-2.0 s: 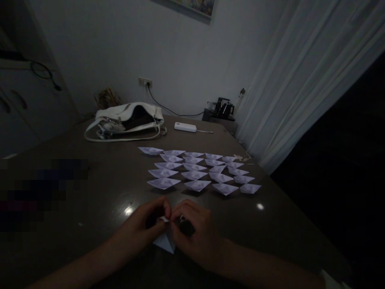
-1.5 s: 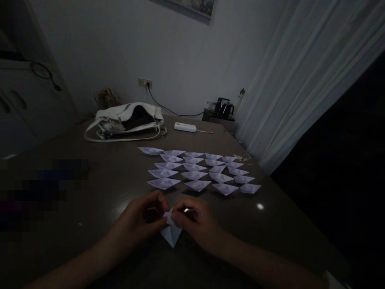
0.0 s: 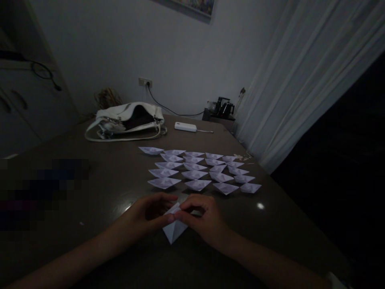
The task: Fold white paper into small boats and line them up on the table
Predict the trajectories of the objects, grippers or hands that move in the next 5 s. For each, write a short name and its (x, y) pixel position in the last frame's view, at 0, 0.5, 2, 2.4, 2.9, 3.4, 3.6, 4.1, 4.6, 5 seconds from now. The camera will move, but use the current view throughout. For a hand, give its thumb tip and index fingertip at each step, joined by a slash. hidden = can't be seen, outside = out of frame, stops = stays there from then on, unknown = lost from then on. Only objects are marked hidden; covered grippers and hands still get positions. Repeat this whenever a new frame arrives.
folded white paper: (174, 225) (171, 215) (176, 216) (173, 211) (173, 221) (173, 228) (173, 233) (175, 238) (167, 239) (176, 216)
left hand: (177, 216)/(178, 201) (173, 207)/(175, 200) (180, 218)/(173, 217) (174, 206)/(168, 205) (173, 212)/(170, 217) (174, 214)/(175, 222) (174, 218)/(175, 225) (174, 223)/(176, 226) (170, 215)/(173, 222) (172, 236)/(183, 237)
right hand: (173, 214)/(175, 214) (174, 207)/(176, 210) (175, 211)/(184, 218) (172, 212)/(183, 215) (174, 211)/(189, 225) (174, 215)/(186, 234) (172, 219)/(184, 238) (172, 223)/(192, 237) (173, 226)/(181, 232) (183, 220)/(186, 225)

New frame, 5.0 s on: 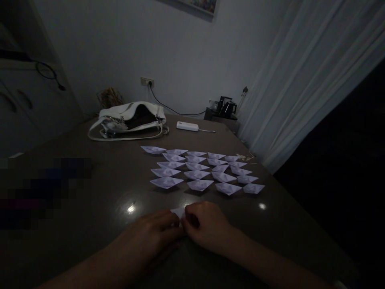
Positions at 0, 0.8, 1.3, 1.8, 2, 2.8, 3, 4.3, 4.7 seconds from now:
folded white paper: (178, 217) (179, 218) (179, 217) (186, 218) (186, 219) (185, 219) (185, 220) (178, 218) (182, 221)
left hand: (175, 237)/(186, 238) (175, 236)/(190, 230) (176, 239)/(190, 235) (174, 237)/(187, 236) (173, 239)/(189, 233) (173, 239)/(188, 232) (172, 239)/(188, 231) (172, 246)/(186, 241) (172, 245)/(185, 242)
right hand: (185, 221)/(189, 226) (187, 209)/(186, 210) (190, 223)/(189, 225) (195, 219)/(192, 221) (192, 211)/(191, 213) (194, 221)/(192, 219) (192, 216)/(191, 216) (184, 215)/(186, 217) (191, 206)/(191, 210)

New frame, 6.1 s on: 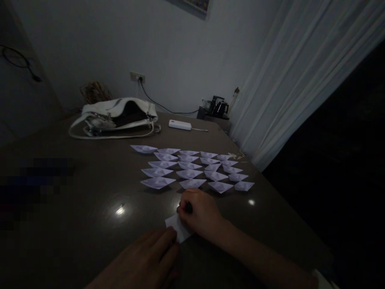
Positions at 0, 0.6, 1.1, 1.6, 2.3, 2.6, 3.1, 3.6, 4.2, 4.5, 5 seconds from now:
folded white paper: (179, 227) (179, 227) (178, 228) (179, 226) (179, 227) (179, 226) (176, 223) (175, 223) (174, 221) stops
left hand: (171, 256)/(179, 257) (163, 260)/(179, 254) (164, 259)/(178, 254) (168, 257)/(180, 253) (167, 258)/(179, 254) (169, 256)/(178, 258) (167, 260)/(182, 247) (167, 265)/(184, 238) (161, 260)/(185, 247) (159, 260)/(182, 246) (161, 258)/(182, 251)
right hand: (182, 210)/(182, 211) (184, 209)/(183, 210) (185, 213)/(185, 214) (188, 209)/(187, 212) (191, 209)/(191, 212) (193, 224)/(193, 230) (191, 224)/(191, 227) (190, 218)/(191, 220) (186, 229)/(184, 231) (189, 224)/(189, 227) (181, 237)/(182, 238)

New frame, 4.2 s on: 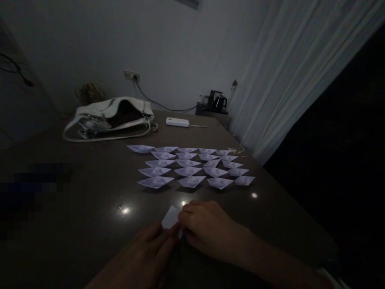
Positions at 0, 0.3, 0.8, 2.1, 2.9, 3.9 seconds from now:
folded white paper: (173, 221) (174, 221) (172, 220) (175, 224) (175, 223) (171, 230)
left hand: (161, 261)/(185, 246) (159, 261)/(182, 245) (161, 258)/(183, 249) (159, 261)/(187, 244) (157, 263)/(184, 245) (163, 247)/(172, 228)
right hand: (185, 228)/(184, 230) (189, 223)/(189, 225) (181, 236)/(182, 237) (181, 211)/(179, 211) (187, 213)/(188, 219) (183, 207)/(183, 208)

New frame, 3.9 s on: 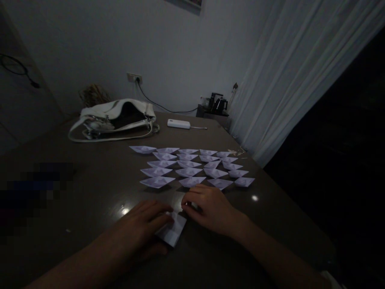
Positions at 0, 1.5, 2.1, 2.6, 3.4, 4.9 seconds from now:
folded white paper: (172, 229) (169, 202) (166, 205) (170, 203) (167, 205) (164, 208)
left hand: (164, 245)/(173, 227) (164, 206)/(160, 201) (166, 208)/(167, 204) (165, 211)/(171, 206) (169, 212)/(169, 197) (170, 209)/(164, 202)
right hand: (184, 207)/(184, 207) (173, 204)/(174, 191) (170, 207)/(169, 199) (174, 203)/(172, 201) (170, 206)/(173, 199) (168, 205)/(170, 209)

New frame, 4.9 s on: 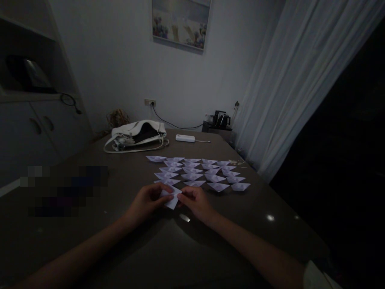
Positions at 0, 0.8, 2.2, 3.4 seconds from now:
folded white paper: (172, 197) (170, 197) (176, 190) (169, 199)
left hand: (176, 197)/(172, 195) (177, 199)/(175, 202) (172, 191)/(170, 201) (176, 198)/(174, 204)
right hand: (175, 195)/(176, 201) (175, 196)/(175, 203) (183, 188)/(181, 195) (177, 192)/(177, 205)

